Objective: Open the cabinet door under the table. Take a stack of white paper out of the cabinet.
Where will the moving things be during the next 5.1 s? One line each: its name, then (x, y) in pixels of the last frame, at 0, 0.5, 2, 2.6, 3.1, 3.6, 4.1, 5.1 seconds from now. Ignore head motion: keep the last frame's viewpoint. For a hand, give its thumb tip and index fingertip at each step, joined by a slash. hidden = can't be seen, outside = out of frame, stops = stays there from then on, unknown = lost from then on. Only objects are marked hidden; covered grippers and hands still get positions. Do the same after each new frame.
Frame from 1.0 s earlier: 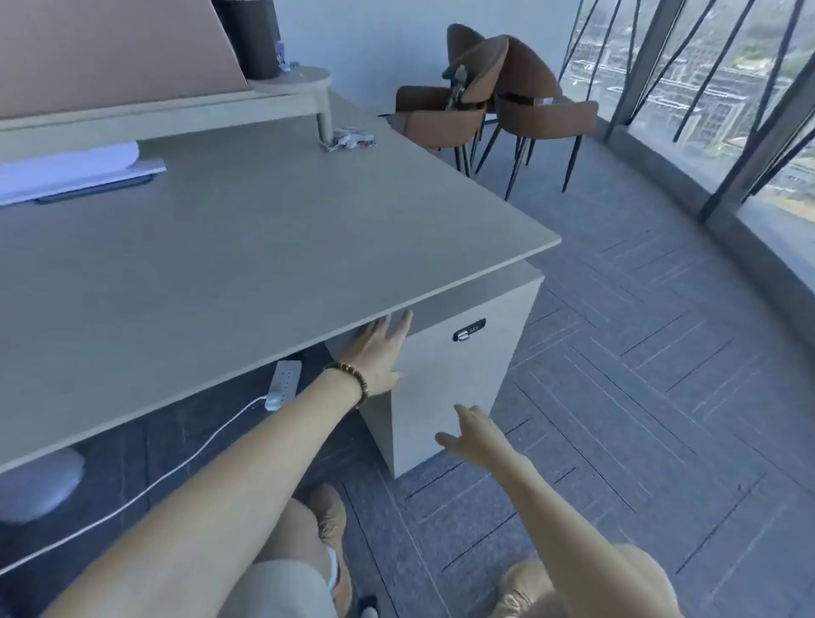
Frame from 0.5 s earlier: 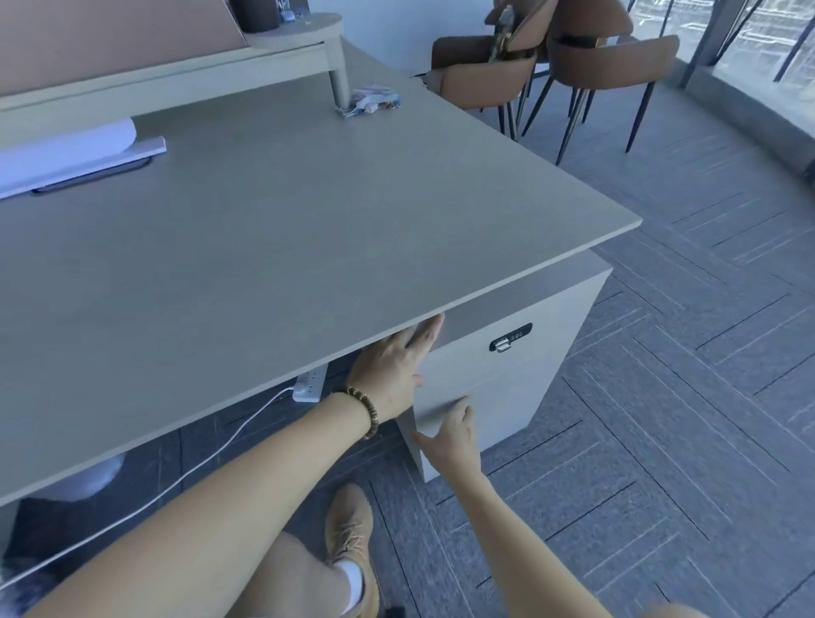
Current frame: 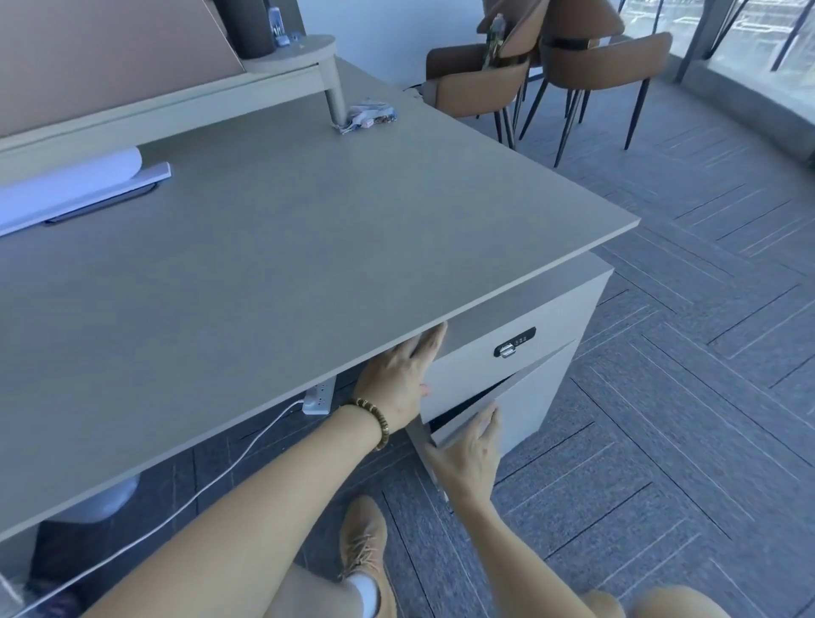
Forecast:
light grey cabinet door: (507, 412) (558, 455) (645, 436) stops
stack of white paper: hidden (473, 418) (473, 418) (473, 418) (466, 408) (477, 422) (483, 434) (563, 479)
left hand: (428, 387)/(441, 319) (434, 421)/(430, 343) (481, 443)/(472, 439) (467, 449)/(455, 432) (462, 450)/(443, 441) (475, 468)/(452, 465) (478, 469)/(472, 475) (536, 524)/(537, 505)
right hand: (418, 433)/(492, 400) (555, 529)/(559, 450) (531, 436)/(536, 427) (500, 432)/(503, 420) (510, 429)/(514, 421) (523, 453)/(522, 445) (512, 453)/(518, 455) (615, 498)/(603, 489)

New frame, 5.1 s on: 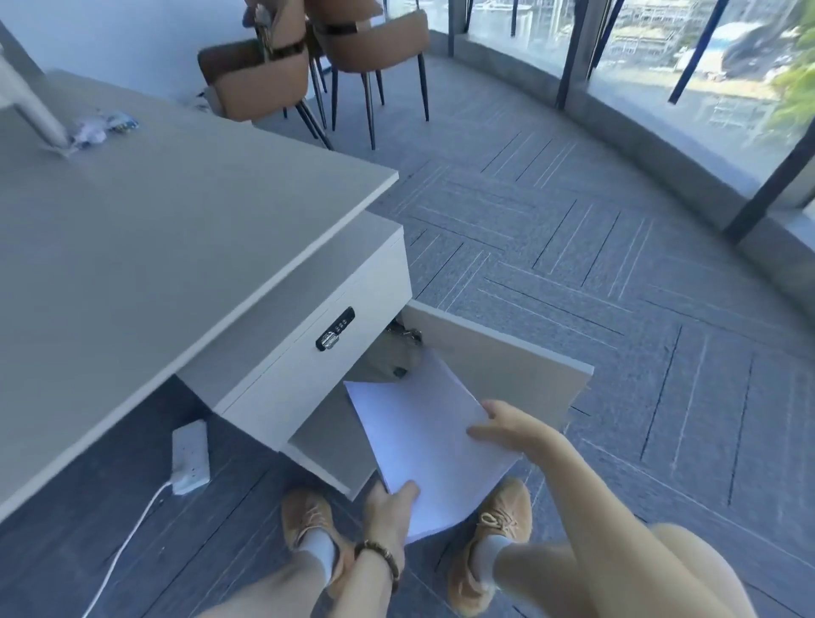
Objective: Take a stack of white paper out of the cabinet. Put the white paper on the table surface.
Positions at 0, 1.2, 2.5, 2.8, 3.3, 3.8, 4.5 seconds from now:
stack of white paper: (429, 441) hidden outside outside outside outside (54, 156)
left hand: (418, 496)/(417, 476) outside outside outside outside outside (67, 206)/(37, 211)
right hand: (477, 435)/(469, 431) outside outside outside outside (85, 196)/(106, 202) (146, 149)/(186, 153)

